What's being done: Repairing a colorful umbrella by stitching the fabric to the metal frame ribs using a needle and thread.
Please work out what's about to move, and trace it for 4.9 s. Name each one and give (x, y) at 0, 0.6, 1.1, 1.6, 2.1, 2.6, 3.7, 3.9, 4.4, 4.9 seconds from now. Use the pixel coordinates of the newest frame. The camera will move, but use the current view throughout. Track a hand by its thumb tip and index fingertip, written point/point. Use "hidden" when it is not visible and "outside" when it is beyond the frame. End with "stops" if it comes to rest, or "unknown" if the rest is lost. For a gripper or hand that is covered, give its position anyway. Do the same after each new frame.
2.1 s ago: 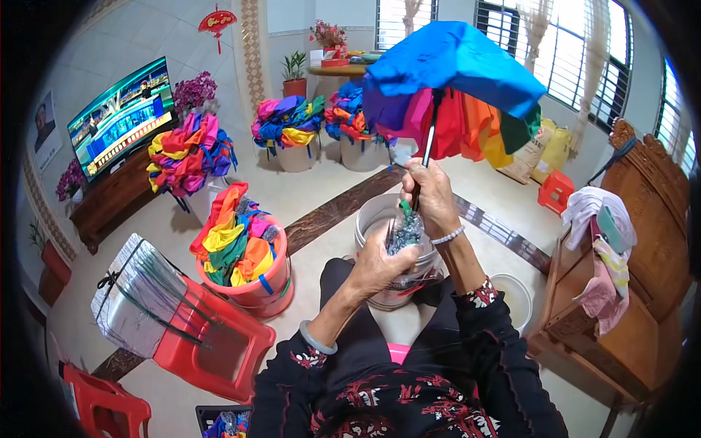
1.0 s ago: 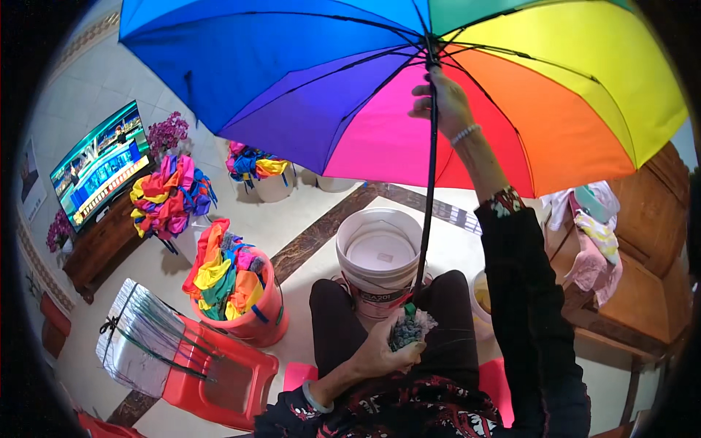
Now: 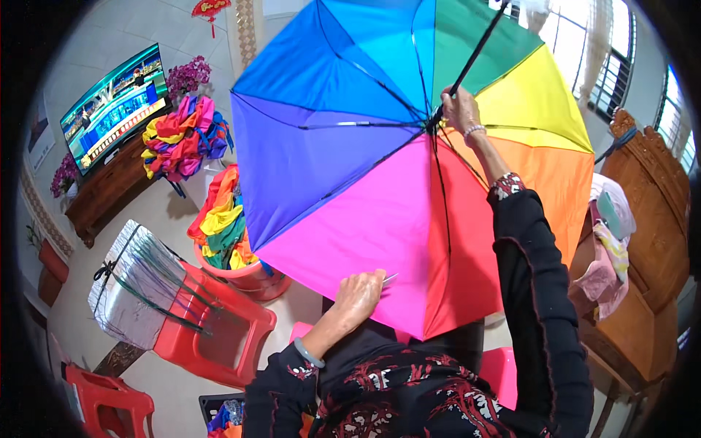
rainbow umbrella: (427, 134) (399, 191) (412, 195) (423, 210) (394, 198) (402, 196) (438, 195) (401, 191) (384, 195) (381, 192)
small blue thread snips: (387, 279) (372, 262) (358, 258) (383, 260) hidden hidden (379, 290) (360, 297) hidden hidden
left hand: (377, 283)/(376, 281) (366, 266)/(366, 261) (358, 255)/(359, 247) (384, 265)/(389, 256) (442, 297)/(442, 295) (410, 308)/(403, 300) (388, 309)/(384, 300) (365, 313)/(362, 300) (416, 270)/(415, 270) (427, 310)/(426, 304)
right hand: (446, 97)/(446, 93) (388, 265)/(380, 252) (388, 351)/(386, 343) (450, 315)/(449, 307) (459, 305)/(456, 299) (454, 309)/(453, 304) (454, 301)/(457, 298) (510, 278)/(505, 265) (471, 293)/(470, 286) (451, 310)/(451, 306)

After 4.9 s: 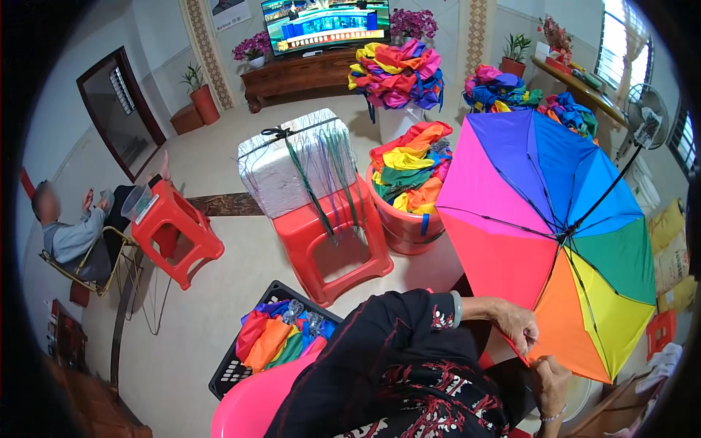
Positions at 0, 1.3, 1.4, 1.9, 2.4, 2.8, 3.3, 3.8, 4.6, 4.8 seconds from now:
rainbow umbrella: (561, 235) (579, 244) (580, 247) (575, 256) (563, 260) (565, 254) (566, 255) (576, 255) (587, 251) (579, 242)
small blue thread snips: hidden (486, 270) (486, 273) (529, 293) (524, 317) (511, 321) (496, 309) (500, 310) (481, 237) (484, 252)
left hand: (521, 355)/(522, 351) (479, 288)/(484, 282) (479, 282)/(484, 278) (529, 298)/(530, 298) (520, 329)/(523, 329) (509, 331)/(508, 328) (501, 311)/(494, 304) (499, 330)/(494, 320) (477, 238)/(474, 233) (461, 191)/(454, 189)
right hand: (536, 370)/(539, 367) (581, 374)/(584, 374) (583, 374)/(589, 375) (530, 359)/(538, 354) (516, 357)/(523, 355) (513, 350)/(519, 350) (522, 363)/(528, 361) (514, 357)/(520, 357) (612, 373)/(619, 355) (602, 368)/(603, 361)

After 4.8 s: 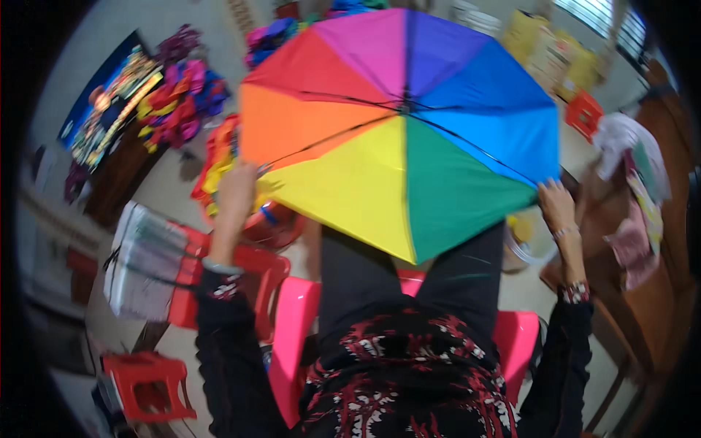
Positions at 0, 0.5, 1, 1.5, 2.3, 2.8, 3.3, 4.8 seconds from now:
rainbow umbrella: (405, 114) (395, 123) (411, 140) (415, 134) (425, 127) (424, 126) (422, 126) (391, 128)
small blue thread snips: (315, 203) (350, 229) (385, 256) (419, 249) (386, 247) (376, 232) (370, 231) hidden
left hand: (256, 171)/(252, 174) (419, 258)/(422, 246) (380, 259)/(381, 253) (429, 259)/(426, 255) (396, 264)/(393, 256) (389, 243)/(386, 236) (383, 240)/(380, 234) (420, 283)/(419, 272)
right hand: (545, 195)/(541, 188) (456, 253)/(460, 249) (452, 272)/(449, 264) (449, 277)/(454, 272) (448, 280)/(455, 275) (440, 280)/(446, 275) (541, 220)/(543, 216) (478, 272)/(484, 271)

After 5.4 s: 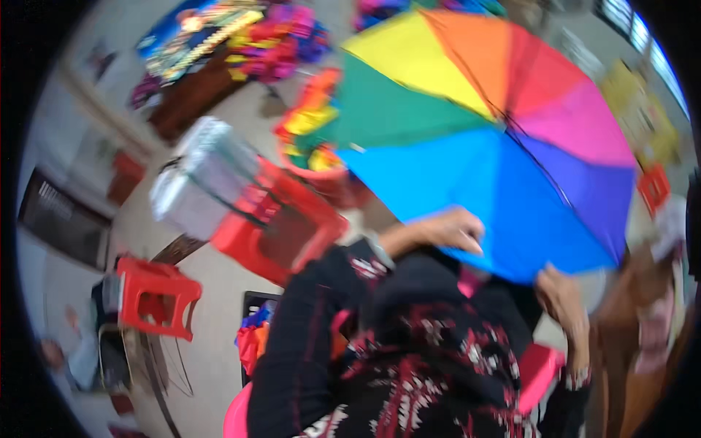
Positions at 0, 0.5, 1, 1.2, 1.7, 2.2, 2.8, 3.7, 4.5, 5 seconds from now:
rainbow umbrella: (502, 126) (508, 147) (510, 148) (506, 153) (499, 163) (519, 148) (505, 145) (500, 132) (499, 139) (499, 145)
small blue thread snips: hidden (446, 282) (432, 205) (457, 222) (462, 236) (444, 238) (437, 196) (484, 205) (464, 204) (451, 204)
left hand: (476, 254)/(472, 245) (438, 282)/(449, 273) (435, 216)/(444, 210) (454, 232)/(463, 227) (458, 246)/(460, 238) (441, 250)/(445, 241) (441, 217)/(433, 214) (478, 214)/(472, 216) (471, 225)/(466, 230) (461, 212)/(459, 220)
right hand: (540, 288)/(546, 288) (503, 268)/(507, 263) (552, 253)/(549, 259) (523, 281)/(524, 280) (524, 270)/(526, 265) (674, 257)/(671, 259) (620, 245)/(621, 246) (610, 258)/(611, 258) (568, 180)/(570, 182) (481, 204)/(479, 204)

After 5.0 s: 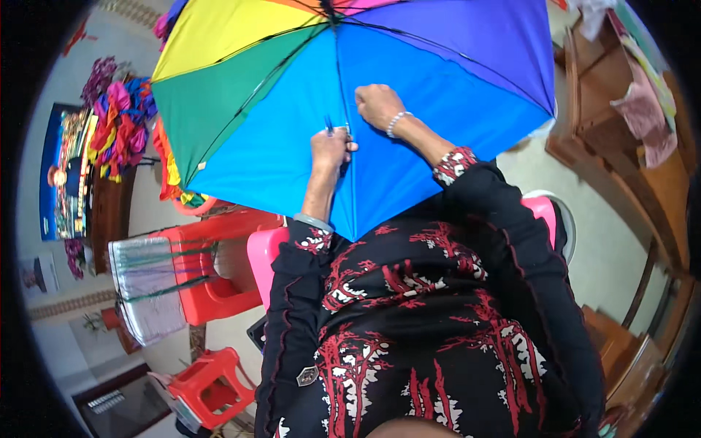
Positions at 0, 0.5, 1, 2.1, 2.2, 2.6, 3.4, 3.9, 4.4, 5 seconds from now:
small blue thread snips: (330, 128) (320, 131) (316, 130) (309, 135) (305, 135) (306, 136) (318, 131) (327, 129) (323, 131) (321, 133)
needle with thread: (357, 96) (344, 118) (341, 122) (340, 125) (336, 124) (336, 123) (373, 45) (369, 87) (348, 115) (343, 121)
left hand: (346, 128)/(350, 136) (337, 130)/(343, 138) (334, 131)/(339, 136) (322, 130)/(331, 137) (319, 131)/(329, 138) (319, 132)/(327, 139) (333, 124)/(341, 134) (352, 127)/(351, 137) (336, 128)/(343, 133) (338, 128)/(343, 135)
right hand: (361, 104)/(360, 106) (358, 122)/(354, 118) (358, 129)/(353, 126) (351, 122)/(351, 128) (346, 124)/(346, 132) (344, 126)/(346, 135) (387, 28)/(381, 36) (372, 85)/(373, 88) (357, 120)/(358, 120) (355, 126)/(354, 124)

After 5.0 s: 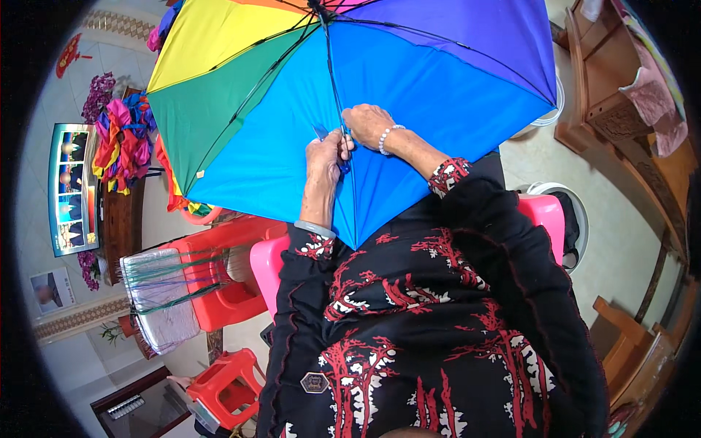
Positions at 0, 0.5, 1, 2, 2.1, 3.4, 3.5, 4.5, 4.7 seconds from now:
rainbow umbrella: (328, 31) (327, 35) (329, 32) (328, 36) (327, 36) (314, 14) stops
small blue thread snips: (322, 135) (315, 138) (311, 140) (323, 131) (323, 131) hidden hidden (280, 102) (285, 105)
needle with thread: (344, 120) (348, 117) (350, 119) (351, 127) (351, 128) outside outside (309, 106) (310, 112)
left hand: (339, 128)/(345, 135) (332, 133)/(339, 138) (326, 133)/(336, 136) (337, 128)/(344, 134) (338, 128)/(344, 134) (314, 111)/(316, 100) (317, 113)/(320, 102) (296, 97)/(301, 101) (300, 101)/(302, 106)
right hand: (356, 125)/(356, 123) (360, 128)/(358, 120) (365, 139)/(361, 123) (361, 124)/(362, 131) (362, 127)/(363, 135) outside outside (322, 110)/(321, 110) (320, 109)/(319, 110)

